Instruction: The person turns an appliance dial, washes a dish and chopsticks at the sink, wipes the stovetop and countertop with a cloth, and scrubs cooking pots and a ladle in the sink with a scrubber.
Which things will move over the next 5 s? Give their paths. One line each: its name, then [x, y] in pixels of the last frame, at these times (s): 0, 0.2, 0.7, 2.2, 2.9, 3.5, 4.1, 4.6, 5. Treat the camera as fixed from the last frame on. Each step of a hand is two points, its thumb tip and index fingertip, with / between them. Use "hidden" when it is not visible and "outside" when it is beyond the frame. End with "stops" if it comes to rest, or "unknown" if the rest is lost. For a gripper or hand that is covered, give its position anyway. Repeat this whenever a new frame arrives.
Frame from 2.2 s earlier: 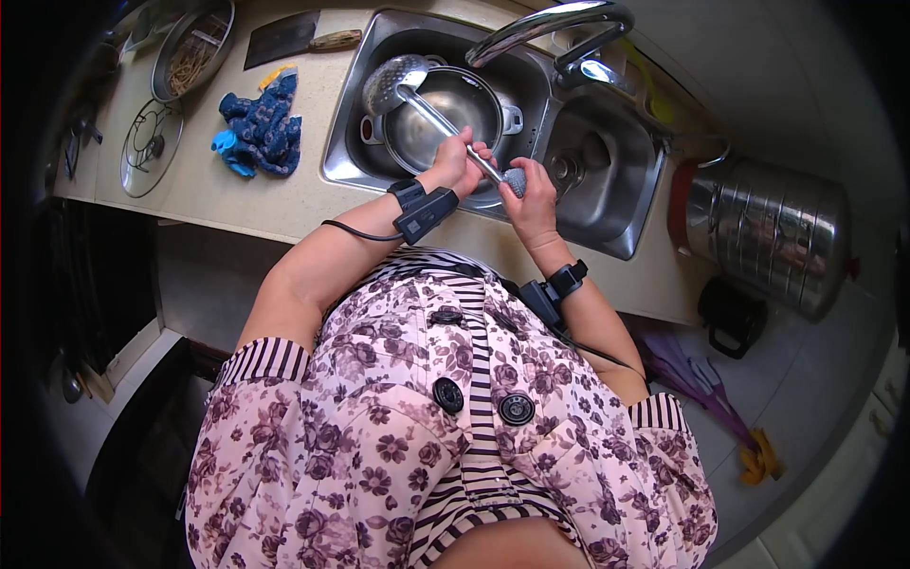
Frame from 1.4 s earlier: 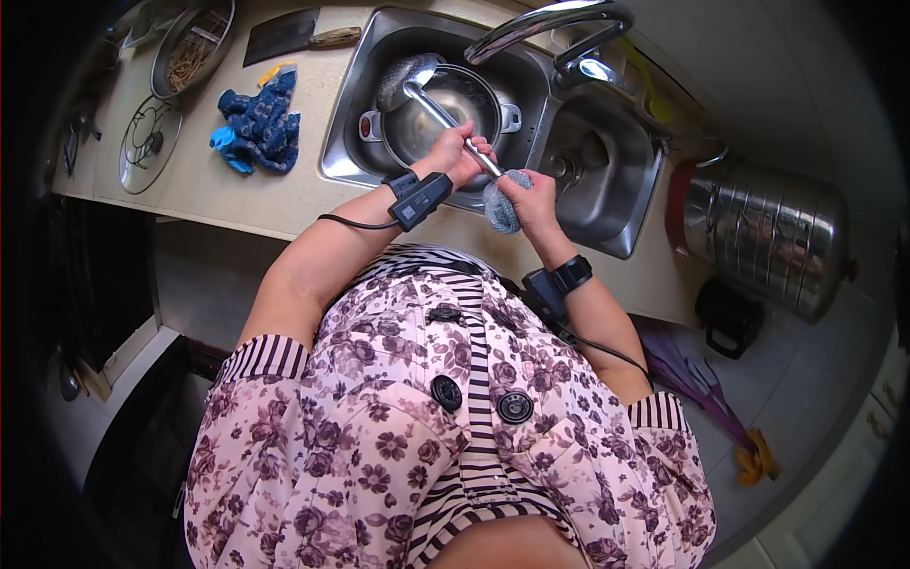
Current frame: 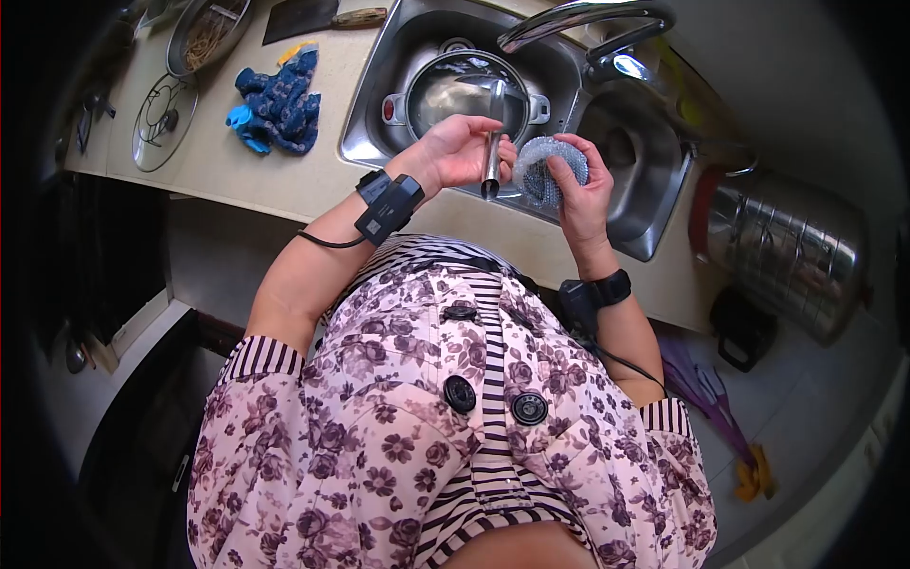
steel skimmer ladle: [496, 102] [492, 98] [482, 97] [491, 100] [470, 131] [601, 139] [621, 192] [620, 167] [676, 197]
blue-grey mesh scrubber: [549, 168] [529, 158] [514, 115] [530, 105] [535, 94] [508, 131] [508, 131] [508, 131] [464, 128]
two-handled steel pot: [466, 104] [466, 104] [466, 104] [466, 104] [466, 104] [466, 104] [466, 104] [471, 110] [492, 109]
left hand: [499, 125]/[507, 136] [485, 108]/[518, 139] [469, 124]/[484, 145] [430, 160]/[446, 159] [384, 192]/[384, 178] [464, 176]/[446, 197] [458, 150]/[457, 134] [420, 125]/[407, 94] [423, 130]/[421, 87]
right hand: [550, 157]/[557, 140] [516, 158]/[527, 136] [504, 109]/[517, 101] [527, 111]/[530, 101] [538, 103]/[533, 92] [528, 152]/[497, 176] [617, 198]/[615, 203] [623, 171]/[631, 165] [481, 164]/[458, 150]

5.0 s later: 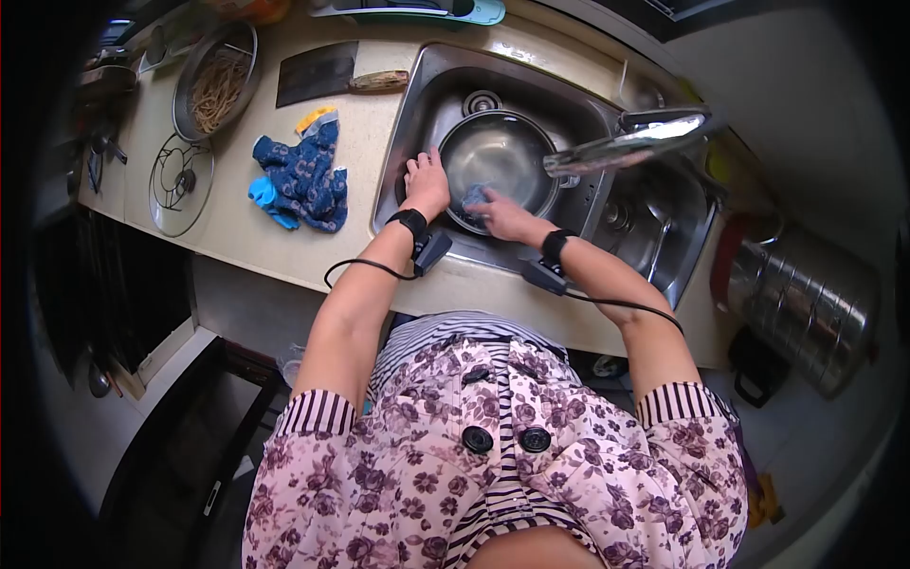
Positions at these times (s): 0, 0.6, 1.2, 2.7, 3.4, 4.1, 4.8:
blue-grey mesh scrubber: [473, 203] [507, 170] hidden [468, 217] [459, 170] [462, 176] [479, 152]
two-handled steel pot: [498, 169] [517, 181] [516, 181] [514, 185] [515, 184] [518, 183] [526, 185]
left hand: [437, 190]/[430, 149] [460, 217]/[450, 144] [458, 217]/[450, 141] [445, 212]/[445, 199] [448, 203]/[447, 198] [452, 205]/[452, 201] [455, 217]/[455, 203]
right hand: [493, 218]/[470, 206] [506, 205]/[488, 181] [480, 213]/[477, 207] [472, 226]/[476, 210] [470, 186]/[479, 175] [463, 178]/[472, 166] [478, 156]/[492, 149]

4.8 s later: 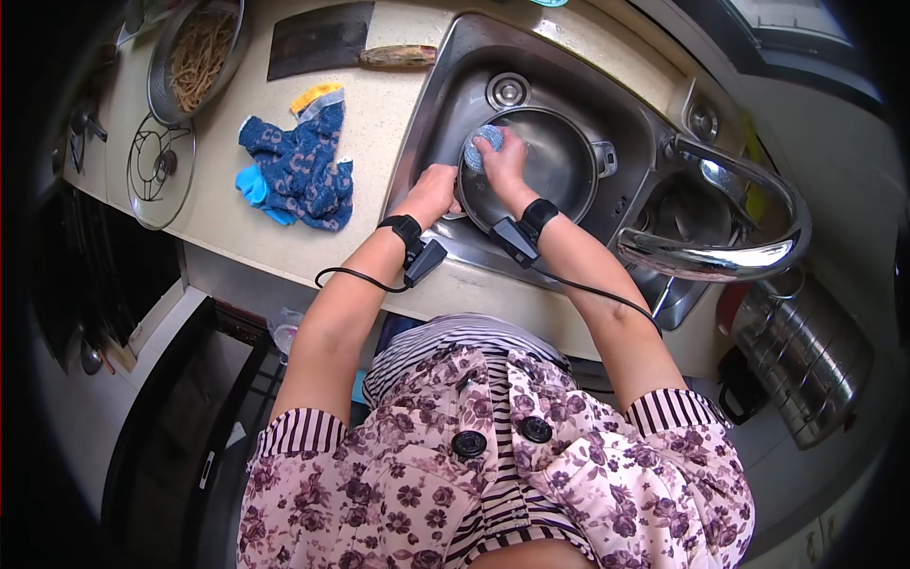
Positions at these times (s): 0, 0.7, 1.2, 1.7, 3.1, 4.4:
blue-grey mesh scrubber: [483, 147] [503, 130] [536, 121] [540, 123] [595, 145] [525, 188]
right hand: [479, 139]/[493, 132] [499, 118]/[509, 121] [541, 111]/[546, 119] [558, 112]/[561, 124] [585, 164]/[592, 145] [524, 198]/[526, 197]

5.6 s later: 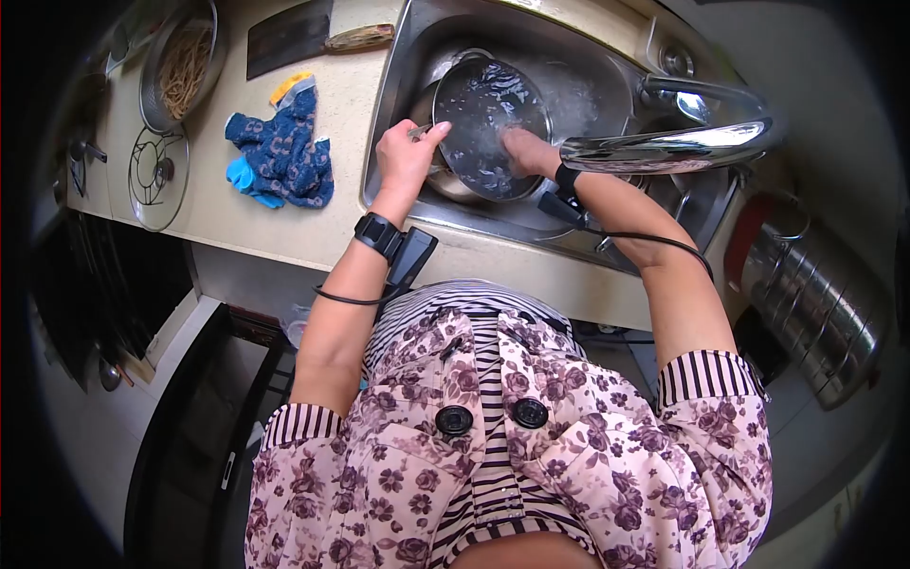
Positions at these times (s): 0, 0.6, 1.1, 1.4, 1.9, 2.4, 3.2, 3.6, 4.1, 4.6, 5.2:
blue-grey mesh scrubber: [498, 138] [450, 162] [494, 131] [467, 161] [492, 134] [461, 137] [445, 144] [511, 103] [450, 155] [465, 158] [500, 95]
left hand: [442, 126]/[425, 146] [431, 110]/[411, 116] [431, 130]/[406, 119] [442, 137]/[429, 133] [444, 136]/[429, 126] [440, 136]/[423, 123] [440, 140]/[420, 134] [445, 136]/[429, 143] [451, 137]/[415, 118] [447, 137]/[414, 119] [449, 140]/[431, 152]
right hand: [516, 161]/[505, 145] [444, 163]/[440, 176] [500, 158]/[496, 143] [469, 191]/[465, 171] [507, 175]/[499, 152] [478, 168]/[474, 152] [454, 168]/[446, 161] [521, 130]/[516, 117] [452, 177]/[458, 157] [474, 174]/[481, 158] [496, 120]/[491, 116]

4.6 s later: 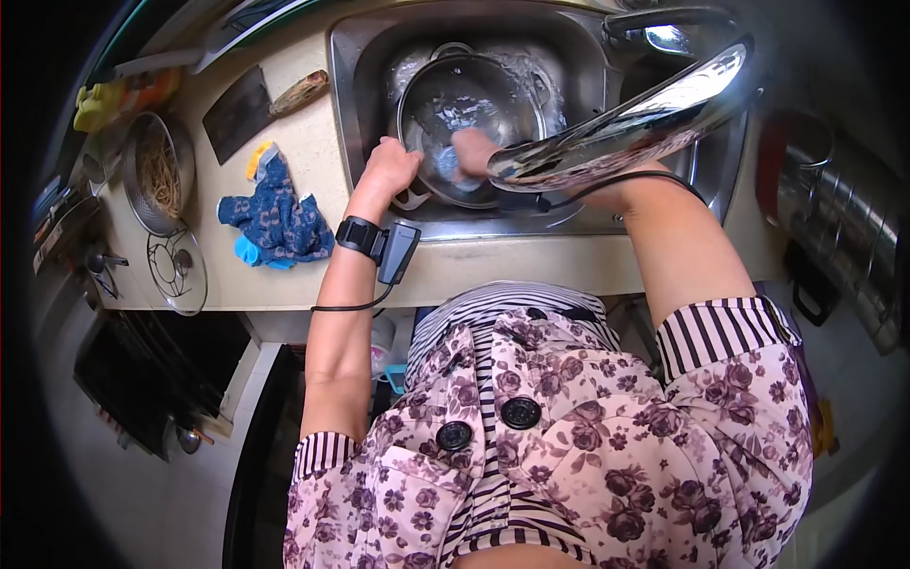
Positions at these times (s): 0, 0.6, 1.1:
blue-grey mesh scrubber: [449, 161] [461, 89] [434, 175]
left hand: [417, 154]/[383, 145] [419, 156]/[408, 172] [416, 160]/[410, 180]
right hand: [463, 174]/[465, 156] [465, 116]/[460, 112] [459, 189]/[446, 182]

